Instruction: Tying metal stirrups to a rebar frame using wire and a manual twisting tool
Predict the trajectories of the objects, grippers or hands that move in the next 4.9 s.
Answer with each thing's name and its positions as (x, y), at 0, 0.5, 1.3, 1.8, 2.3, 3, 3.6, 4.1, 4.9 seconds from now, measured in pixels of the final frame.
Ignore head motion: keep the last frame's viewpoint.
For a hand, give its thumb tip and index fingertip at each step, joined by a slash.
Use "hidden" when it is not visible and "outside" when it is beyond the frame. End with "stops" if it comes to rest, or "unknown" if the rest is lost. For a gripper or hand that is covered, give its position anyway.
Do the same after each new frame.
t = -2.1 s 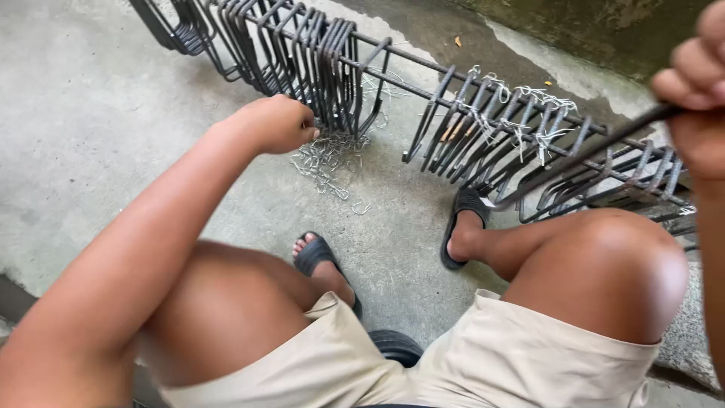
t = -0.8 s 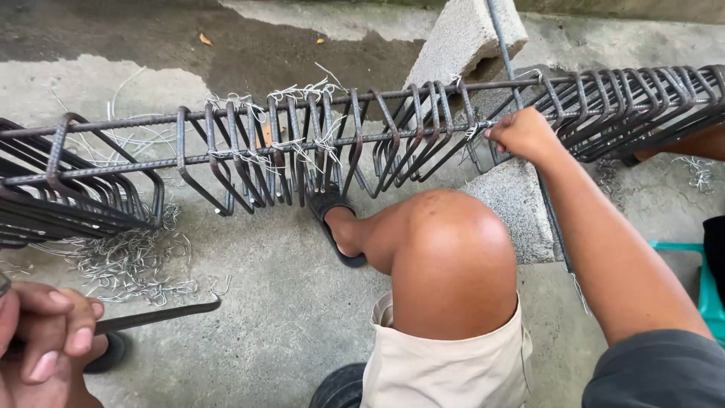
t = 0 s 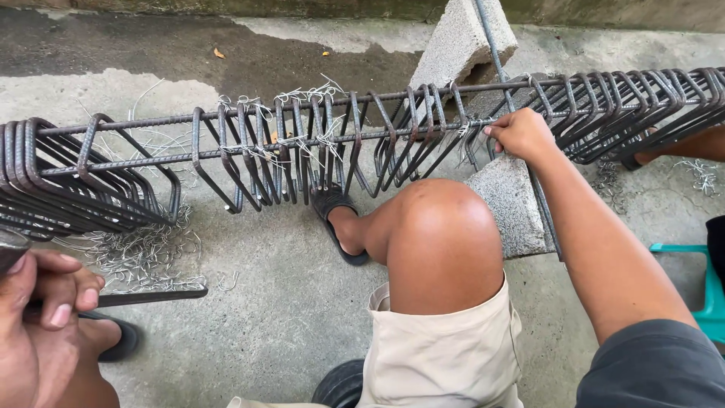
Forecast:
T-handled metal twisting hook: (102, 300) (10, 246) (150, 266) (157, 251) (194, 220) (207, 224) (198, 221) (224, 228) (228, 231)
folded piece of tie wire: hidden (521, 56) (237, 199) (230, 196) (262, 187) (242, 191) (225, 192) (235, 170) (238, 153)
left hand: (16, 263)/(67, 268) (36, 232)/(83, 249) (198, 248)/(213, 216) (191, 244)/(236, 216) (219, 223)/(250, 201) (242, 214)/(261, 211) (248, 218)/(265, 217) (246, 228)/(264, 227) (248, 242)/(267, 228)
right hand: (491, 131)/(490, 137) (531, 59)/(531, 63) (241, 185)/(245, 200) (255, 164)/(246, 176) (271, 141)/(271, 159) (250, 148)/(239, 166) (226, 170)/(238, 191) (235, 144)/(239, 167) (238, 132)/(233, 151)

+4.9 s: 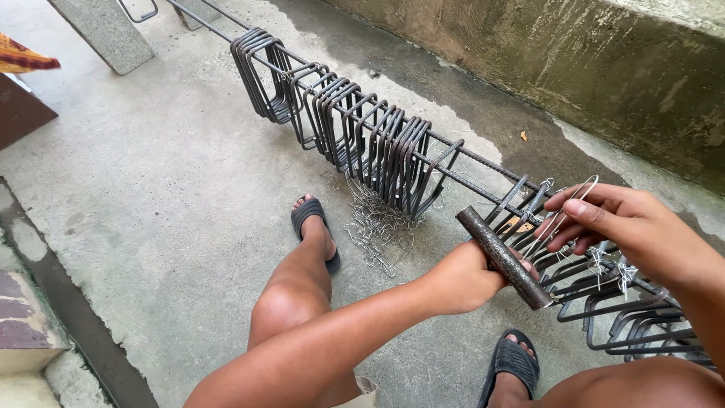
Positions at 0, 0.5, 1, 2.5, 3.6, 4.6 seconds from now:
T-handled metal twisting hook: (504, 257) (502, 261) (501, 263) (513, 263) (509, 249) (523, 289)
folded piece of tie wire: (562, 215) (566, 214) (572, 209) (572, 203) (529, 249) (541, 282)
left hand: (511, 276)/(534, 280) (517, 269)/(518, 285) (518, 268)/(517, 281) (526, 269)/(542, 268) (510, 270)/(530, 274) (509, 300)/(536, 309)
right hand: (575, 202)/(549, 210) (567, 209)/(549, 208) (564, 227)/(537, 211) (550, 218)/(542, 220) (533, 239)/(540, 233) (539, 253)/(561, 279)

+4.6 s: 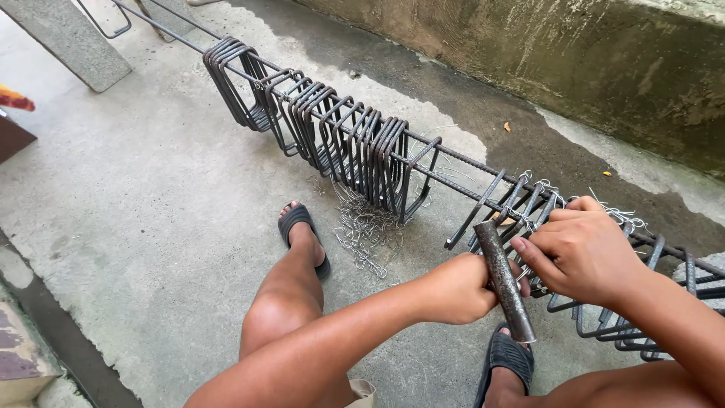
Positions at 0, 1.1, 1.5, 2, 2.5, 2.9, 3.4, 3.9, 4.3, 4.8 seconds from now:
T-handled metal twisting hook: (504, 281) (490, 277) (478, 260) (467, 225) (470, 234) (480, 249) (479, 248) (456, 228) (478, 247) (476, 242)
folded piece of tie wire: (522, 272) (520, 268) (516, 254) (504, 214) (498, 225) (505, 239) (505, 238) (501, 231) (505, 234) (499, 238)
left hand: (491, 293)/(518, 299) (500, 288)/(515, 294) (499, 271)/(511, 278) (482, 242)/(498, 246) (485, 244)/(496, 246) (487, 264)/(502, 259) (500, 259)/(500, 270) (482, 232)/(493, 237) (499, 257)/(505, 263) (498, 257)/(501, 270)
right hand: (518, 243)/(543, 268) (519, 237)/(554, 269) (526, 218)/(540, 251) (521, 173)/(538, 203) (501, 204)/(510, 231) (507, 231)/(507, 261) (510, 224)/(515, 260) (516, 216)/(533, 250) (511, 217)/(517, 257) (505, 221)/(505, 238)

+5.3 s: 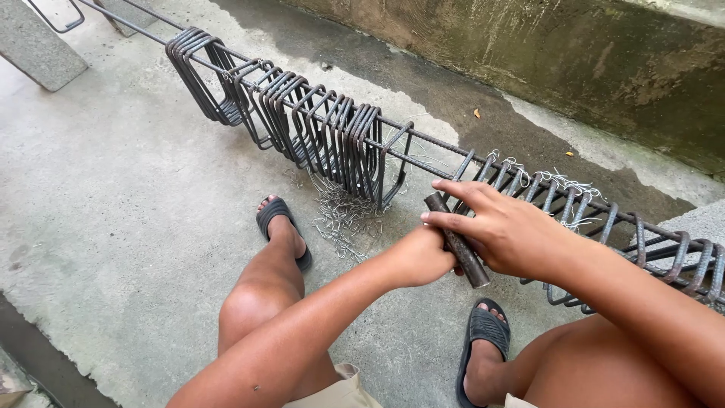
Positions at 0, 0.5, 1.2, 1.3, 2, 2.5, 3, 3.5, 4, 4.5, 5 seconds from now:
T-handled metal twisting hook: (459, 244) (464, 266) (466, 258) (467, 259) (465, 240) (464, 248) (474, 242) (488, 233) (490, 223) (487, 216) (542, 234)
folded piece of tie wire: hidden hidden (455, 232) (459, 227) (458, 217) (456, 222) (459, 218) (475, 255) (485, 258) (464, 248) (449, 240)
left hand: (453, 254)/(464, 266) (451, 273)/(455, 285) (442, 246)/(446, 247) (440, 229)/(449, 234) (439, 221)/(452, 226) (439, 222)/(460, 211) (445, 228)/(469, 204) (461, 225)/(476, 216) (466, 226)/(474, 222) (445, 214)/(442, 202) (433, 227)/(419, 222)
right hand: (461, 226)/(427, 213) (472, 248)/(455, 234) (480, 258)/(485, 253) (478, 257)/(482, 253) (479, 248)/(482, 239) (479, 251)/(478, 246) (487, 244)/(477, 246) (488, 243)/(502, 248) (496, 245)/(510, 247) (491, 236)/(492, 229) (549, 261)/(559, 266)

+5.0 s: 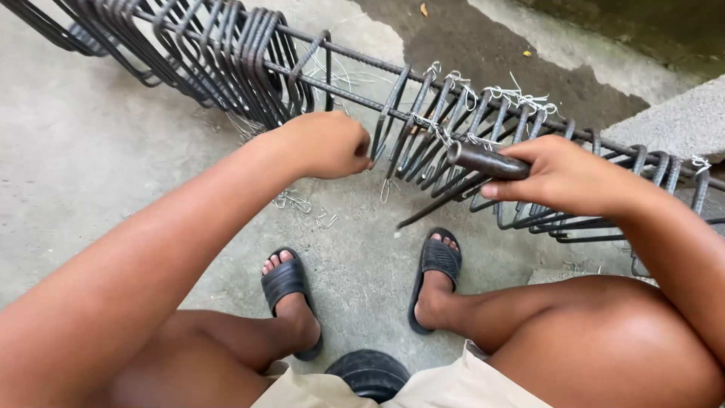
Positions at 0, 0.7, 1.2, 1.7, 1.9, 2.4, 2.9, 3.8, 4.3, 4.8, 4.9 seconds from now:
T-handled metal twisting hook: (487, 163) (484, 219) (476, 213) (472, 226) (468, 227) (465, 210) (457, 210) (425, 218) (436, 203) stops
folded piece of tie wire: (386, 181) hidden hidden hidden hidden (393, 230) (361, 234) (421, 164) (439, 172) stops
left hand: (366, 168)/(350, 164) (392, 196)/(390, 189) (392, 200)/(390, 201) (389, 212)/(387, 206) (390, 211)/(388, 207) (384, 218)/(387, 215) (362, 206)/(369, 211) (413, 170)/(412, 163) (431, 177)/(431, 169) (429, 177)/(425, 180) (429, 177)/(423, 181)
right hand: (494, 195)/(505, 199) (501, 229)/(514, 224) (492, 227)/(509, 219) (490, 242)/(507, 237) (486, 243)/(502, 236) (474, 223)/(494, 221) (464, 224)/(488, 219) (434, 231)/(431, 168) (442, 221)/(454, 198) stops

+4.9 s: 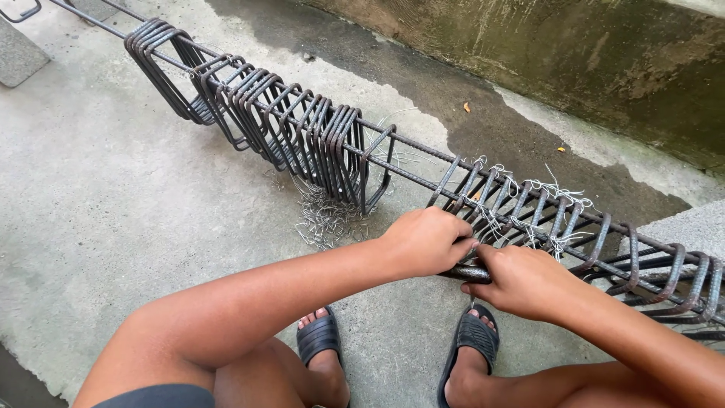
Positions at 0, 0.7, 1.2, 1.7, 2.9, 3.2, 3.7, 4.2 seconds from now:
T-handled metal twisting hook: (471, 273) (472, 268) (466, 291) (478, 317) (537, 301) (511, 298) (515, 302) (507, 356)
folded piece of tie wire: (476, 243) (466, 237) (417, 196) (399, 115) hidden hidden hidden hidden
left hand: (466, 244)/(460, 247) (457, 231)/(436, 244) (399, 181)/(389, 186) (411, 153)/(411, 156) (436, 169)/(421, 185) (437, 170)/(422, 186) (438, 171)/(422, 189) (434, 177)/(424, 198)
right hand: (472, 290)/(488, 271) (473, 284)/(493, 270) (476, 302)/(465, 286) (491, 325)/(471, 308) (565, 357)/(523, 298) (532, 337)/(511, 303) (523, 352)/(504, 320) (508, 358)/(506, 332)

